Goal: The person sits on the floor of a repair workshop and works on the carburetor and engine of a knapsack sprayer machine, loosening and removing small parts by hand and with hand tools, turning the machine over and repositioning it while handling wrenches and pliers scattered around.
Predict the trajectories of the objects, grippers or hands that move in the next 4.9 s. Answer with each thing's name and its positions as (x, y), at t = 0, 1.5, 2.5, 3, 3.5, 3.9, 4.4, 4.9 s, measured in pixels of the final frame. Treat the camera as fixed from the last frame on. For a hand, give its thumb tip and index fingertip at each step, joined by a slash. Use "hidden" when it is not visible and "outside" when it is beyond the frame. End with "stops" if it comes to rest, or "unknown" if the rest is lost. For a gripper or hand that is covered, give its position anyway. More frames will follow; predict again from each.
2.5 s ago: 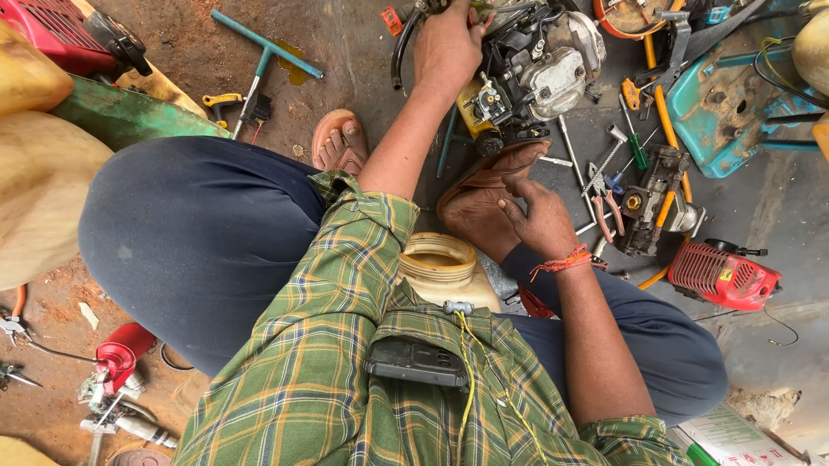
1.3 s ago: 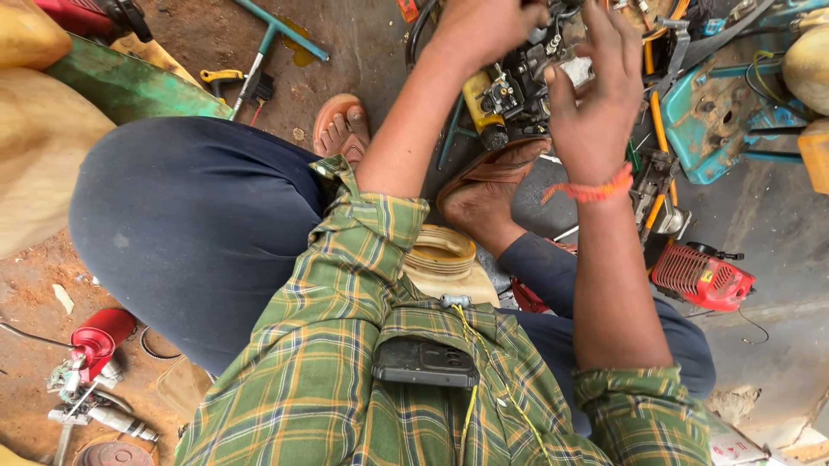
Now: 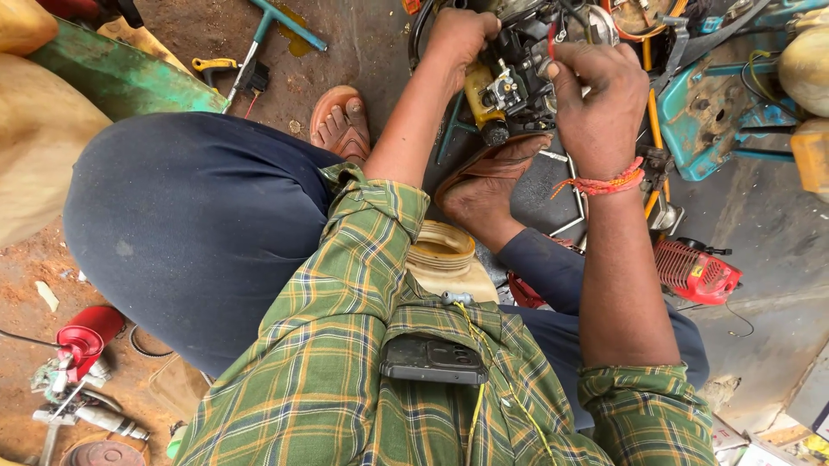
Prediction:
small sprayer engine with pump: (534, 58) (540, 50) (549, 57) (552, 57) (556, 55) (537, 54) stops
thin red wire: (553, 39) (499, 73) (503, 76) hidden hidden hidden hidden hidden
left hand: (499, 25)/(497, 34) (523, 19)/(510, 16) (526, 24)/(517, 17) (508, 40)/(496, 38) (527, 34)/(523, 19) (512, 34)/(510, 24) (496, 36)/(500, 31) (507, 13)/(500, 13)
right hand: (557, 69)/(558, 54) (495, 90)/(494, 103) (499, 89)/(495, 106) (481, 110)/(482, 110) (439, 171)/(436, 144) (579, 30)/(567, 13) (552, 12)/(535, 7) (546, 8)/(538, 7)

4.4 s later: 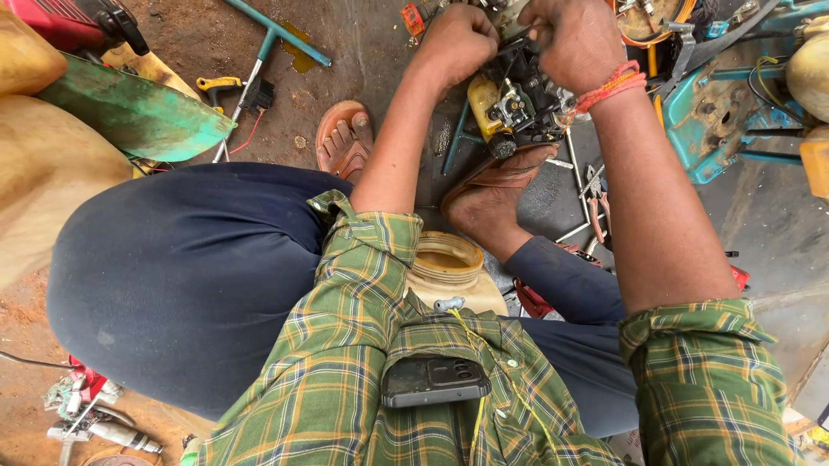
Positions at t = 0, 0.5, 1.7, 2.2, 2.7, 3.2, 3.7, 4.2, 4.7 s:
small sprayer engine with pump: (525, 67) (525, 67) (525, 67) (539, 72) (543, 75) (534, 65) stops
left hand: (488, 48)/(493, 43) (500, 25)/(492, 24) (490, 34)/(495, 30) (519, 63)/(508, 35) (511, 59)/(507, 50) (506, 52)/(504, 41) (511, 55)/(510, 46) (517, 58)/(517, 50) (516, 55)/(513, 52)
right hand: (545, 24)/(528, 20) (540, 19)/(531, 18) (531, 19)/(525, 13) (544, 33)/(519, 33) (534, 35)/(527, 26) (527, 35)/(522, 25) (530, 29)/(524, 24) (536, 29)/(528, 25) (525, 27)/(522, 24)

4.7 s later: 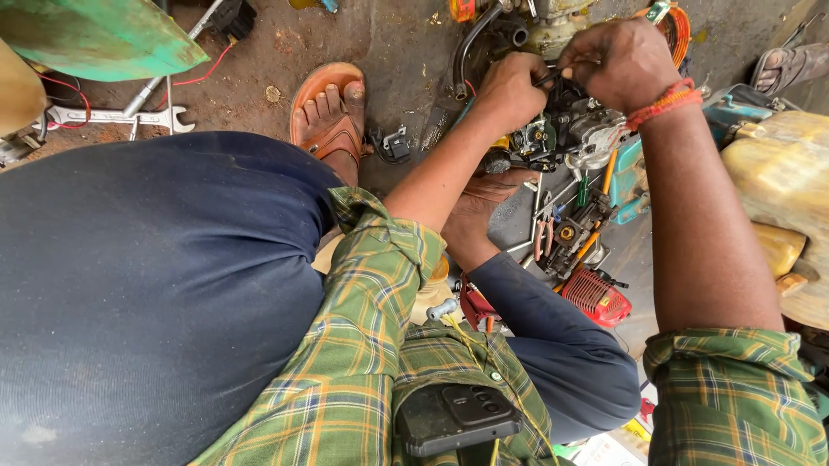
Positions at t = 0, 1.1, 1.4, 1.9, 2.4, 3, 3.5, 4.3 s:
small sprayer engine with pump: (565, 104) (560, 58) (568, 47) (595, 73) (595, 83) (566, 116) (590, 103) (638, 77)
black ignition cable: (554, 75) (563, 50) hidden hidden hidden hidden hidden hidden
left hand: (547, 88)/(544, 84) (569, 107)/(546, 53) (572, 149)/(544, 55) (573, 150)/(553, 60) (566, 137)/(552, 62) (553, 152)/(550, 71) unknown
right hand: (571, 69)/(569, 65) (595, 78)/(569, 55) (629, 203)/(645, 170) (587, 272)/(606, 247) (575, 273)/(599, 243) (631, 272)/(568, 222) (426, 235)/(428, 217) (425, 178)/(430, 166)

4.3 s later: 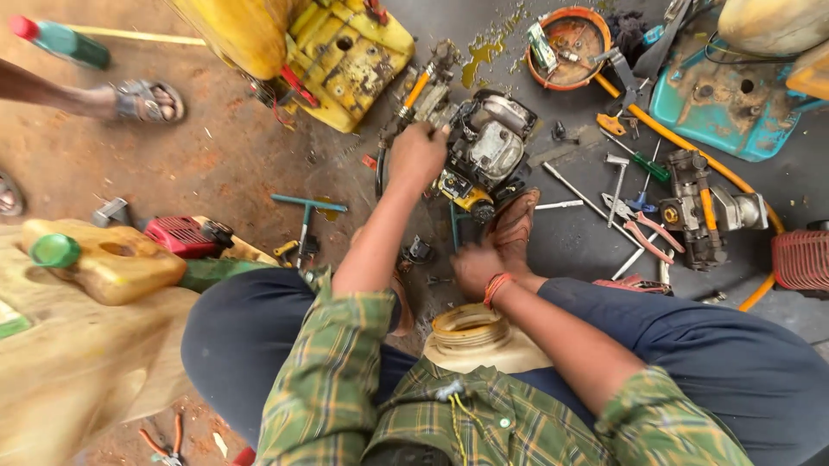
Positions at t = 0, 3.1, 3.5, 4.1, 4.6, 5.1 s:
small sprayer engine with pump: (466, 129) (466, 153) stops
small metal spring clip: hidden (439, 247) (502, 249) (615, 252) (564, 152) (499, 100)
right hand: (459, 277)/(460, 265) (455, 256)/(461, 250) (598, 278)/(599, 270) (636, 259)/(637, 241) (570, 161)/(573, 146) (503, 106)/(510, 83)

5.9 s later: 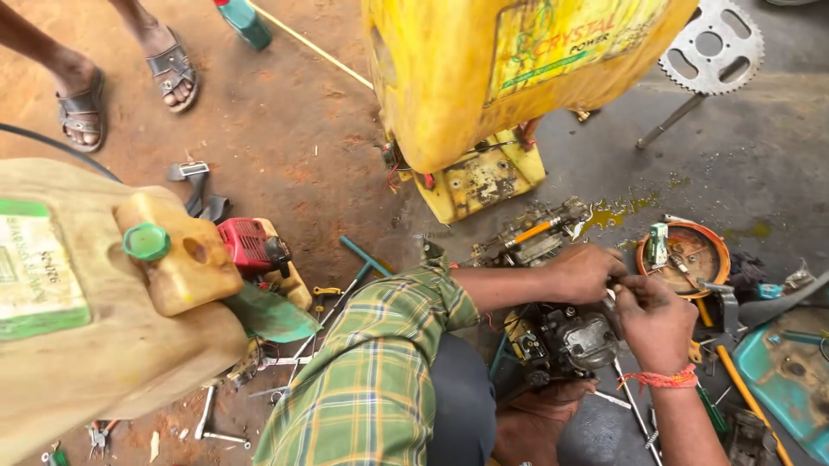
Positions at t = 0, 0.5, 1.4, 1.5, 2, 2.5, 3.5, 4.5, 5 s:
black ignition cable: (611, 281) (627, 293) (618, 304) (616, 305) (617, 311) (629, 314) stops
small metal spring clip: (638, 299) (644, 302) (633, 307) (634, 309) (642, 320) (639, 320) (633, 320) stops
left hand: (604, 290)/(619, 282) (629, 305)/(641, 299) (626, 307)/(624, 302) (626, 308)/(625, 302) (629, 314)/(628, 308) (617, 313)/(625, 309) (621, 320)/(629, 308) stops
right hand: (618, 291)/(620, 282) (650, 316)/(650, 311) (638, 310)/(638, 306) (640, 309)/(640, 305) (688, 325)/(696, 321) (642, 324)/(641, 321) (637, 322)/(636, 324) stops

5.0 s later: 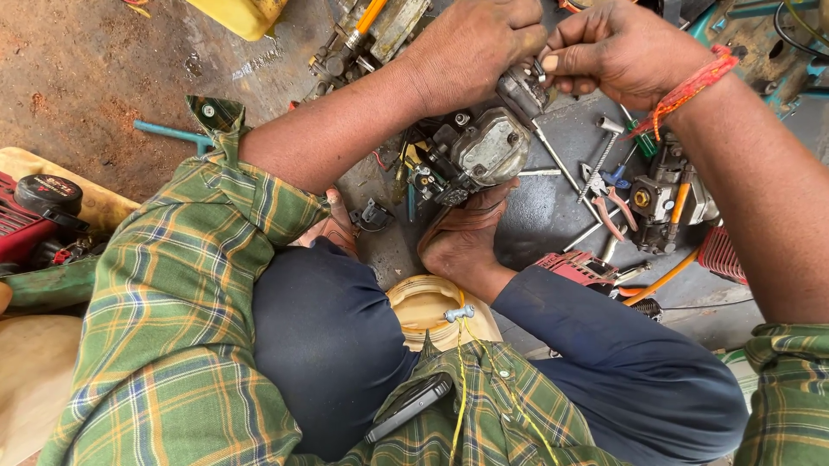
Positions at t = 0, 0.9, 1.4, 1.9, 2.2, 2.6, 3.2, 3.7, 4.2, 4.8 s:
black ignition cable: (528, 62) (528, 46) (522, 30) (514, 27) (511, 25) (517, 15) (493, 8) (482, 11) (499, 47) (508, 34)
small metal spring clip: (539, 66) (545, 44) (540, 27) (542, 28) (540, 23) (535, 17) outside (525, 24) (534, 49) (531, 36)
small black rubber cap: (566, 74) (566, 74) (566, 74) (566, 74) (566, 74) (566, 74) (566, 74) (559, 62) (600, 49) (545, 44)
left hand: (519, 71)/(529, 50) (527, 58)/(532, 34) (526, 38)/(517, 30) (532, 44)/(520, 31) (530, 37)/(519, 30) (522, 27)/(519, 12) outside (518, 32)/(515, 12) (513, 68)/(512, 53) (518, 41)/(520, 34)
right hand: (546, 68)/(540, 68) (561, 46)/(568, 42) (549, 28)/(548, 22) (556, 28)/(558, 9) (551, 28)/(548, 13) (550, 10)/(546, 4) (579, 12)/(571, 4) (563, 50)/(565, 32) (605, 45)/(601, 34) (554, 46)/(554, 25)

